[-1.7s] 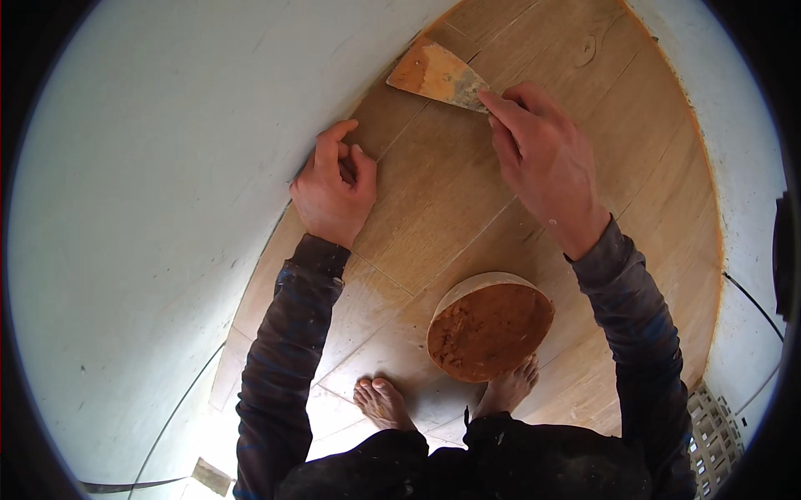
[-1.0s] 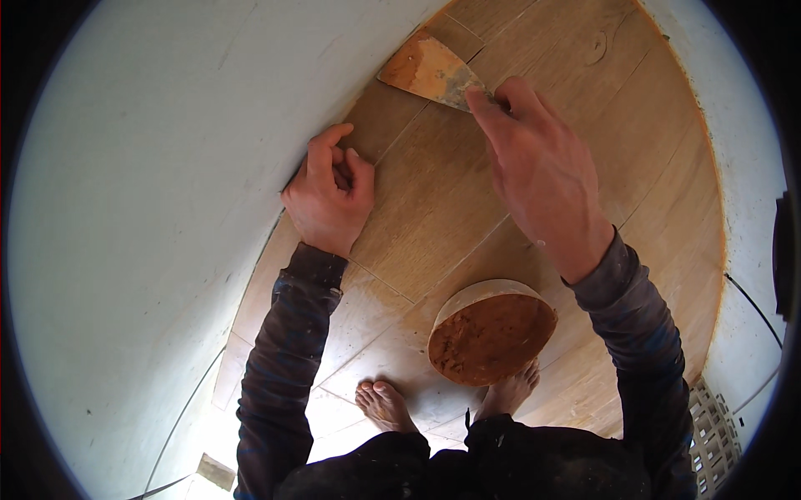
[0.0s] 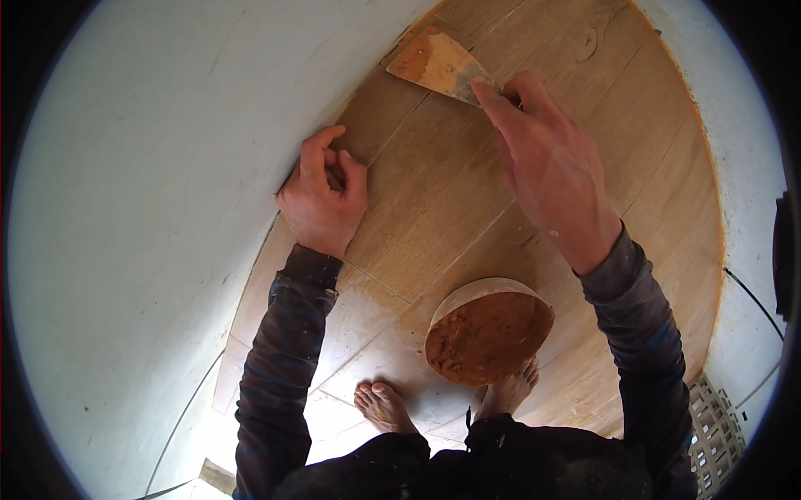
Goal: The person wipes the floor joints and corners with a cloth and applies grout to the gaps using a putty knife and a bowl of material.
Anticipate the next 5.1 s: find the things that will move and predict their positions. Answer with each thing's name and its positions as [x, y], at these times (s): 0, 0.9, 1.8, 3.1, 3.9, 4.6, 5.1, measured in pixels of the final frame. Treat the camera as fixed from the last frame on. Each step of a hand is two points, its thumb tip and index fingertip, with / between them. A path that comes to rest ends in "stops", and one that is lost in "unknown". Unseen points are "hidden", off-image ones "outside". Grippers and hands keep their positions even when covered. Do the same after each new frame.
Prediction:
grout-covered putty knife: [466, 80] [466, 81] [504, 164] [516, 237] [521, 313] [588, 251] [561, 227]
left hand: [342, 154]/[339, 132] [339, 156]/[335, 132] [360, 163]/[360, 137] [418, 217]/[453, 176] [435, 269]/[473, 256] [389, 231]/[428, 214] [409, 98]/[409, 44]
right hand: [507, 131]/[483, 90] [502, 129]/[481, 91] [528, 202]/[504, 198] [546, 263]/[521, 269] [550, 335]/[519, 315] [598, 281]/[577, 274] [582, 253]/[562, 250]

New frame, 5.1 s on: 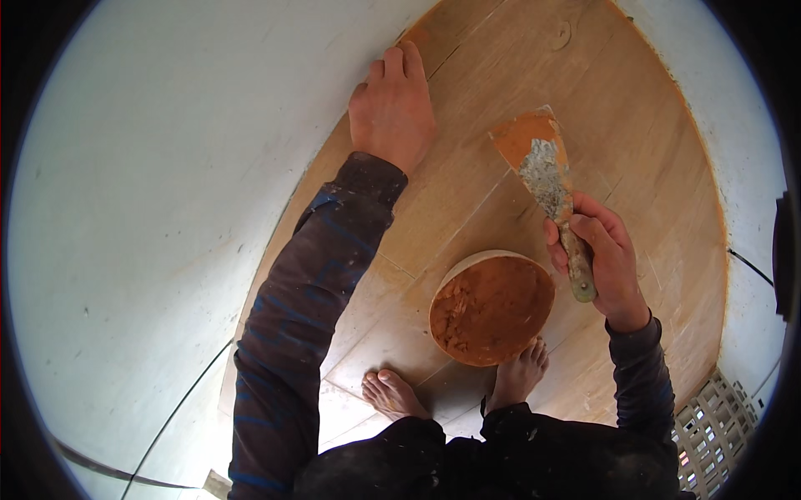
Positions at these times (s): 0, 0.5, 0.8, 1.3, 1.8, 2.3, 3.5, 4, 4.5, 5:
grout-covered putty knife: [551, 194] [554, 186] [553, 185] [548, 179] [553, 180] hidden [543, 177] [537, 165] [480, 140] [501, 234]
left hand: [408, 93]/[406, 47] [413, 92]/[399, 48] [410, 92]/[398, 48] [398, 101]/[391, 54] [414, 118]/[409, 68] [406, 104]/[396, 57] [385, 113]/[386, 64] [357, 145]/[360, 101] [378, 174]/[384, 130] [437, 232]/[441, 180]
right hand: [574, 217]/[554, 215] [578, 210]/[556, 206] [576, 207]/[554, 200] [571, 201]/[548, 192] [578, 204]/[552, 192] unknown

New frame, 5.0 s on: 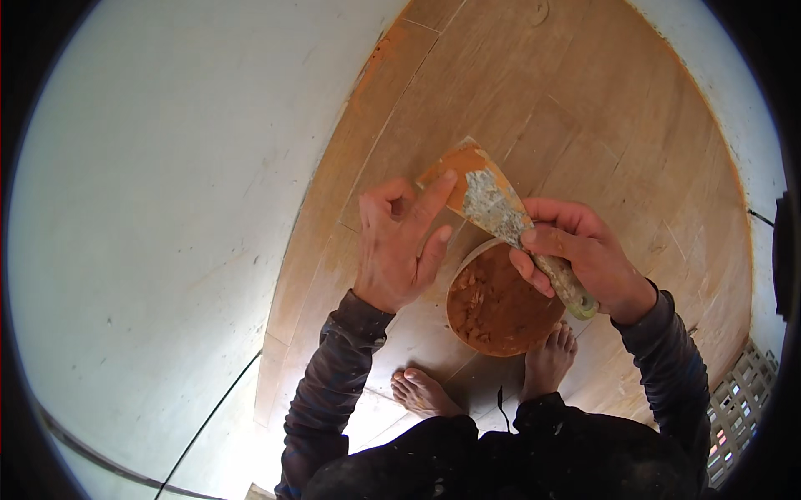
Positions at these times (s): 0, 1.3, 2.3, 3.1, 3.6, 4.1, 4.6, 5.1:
grout-covered putty knife: [504, 220] [509, 307] [571, 279] [575, 307] [558, 320] [568, 320] [312, 435] [312, 498]
bowl of orange grout: [504, 297] [511, 266] [518, 264] [549, 268] [533, 222] [468, 230] [318, 474] outside
left hand: [442, 226]/[439, 175] [456, 295]/[448, 267] [462, 278]/[452, 249] [502, 275]/[495, 228] [439, 209]/[469, 186] [351, 239]/[379, 200] [310, 471]/[304, 440] outside/[358, 499]
right hand: [528, 233]/[501, 228] [525, 330]/[524, 315] [595, 317]/[591, 289] [608, 329]/[597, 315] [584, 345]/[565, 314] [603, 345]/[579, 334] [336, 444]/[314, 430] outside/[303, 495]

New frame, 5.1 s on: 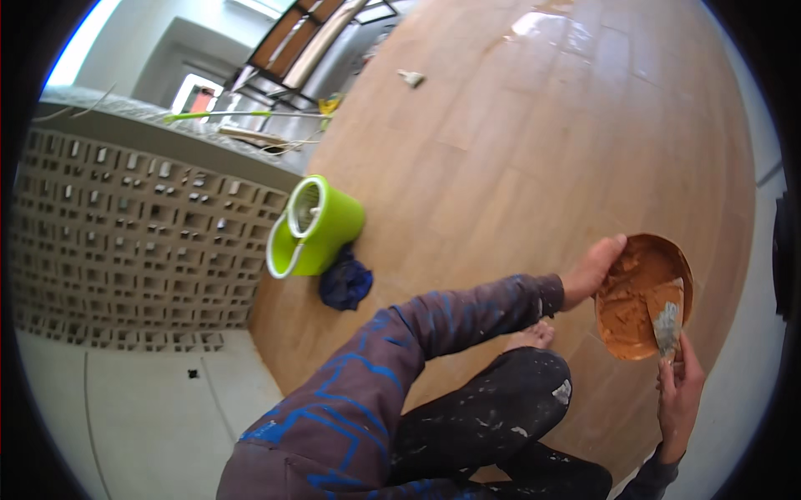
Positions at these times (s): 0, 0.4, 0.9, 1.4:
grout-covered putty knife: [667, 335] [580, 149] [302, 81] [328, 126]
bowl of orange grout: [642, 296] [448, 146] [269, 115] [317, 146]
left hand: [620, 235]/[627, 252] [334, 140]/[407, 138] [224, 148]/[280, 141] [284, 253]/[288, 253]
right hand: [664, 367]/[676, 334] [595, 186]/[605, 101] [278, 84]/[323, 91] [319, 127]/[334, 126]

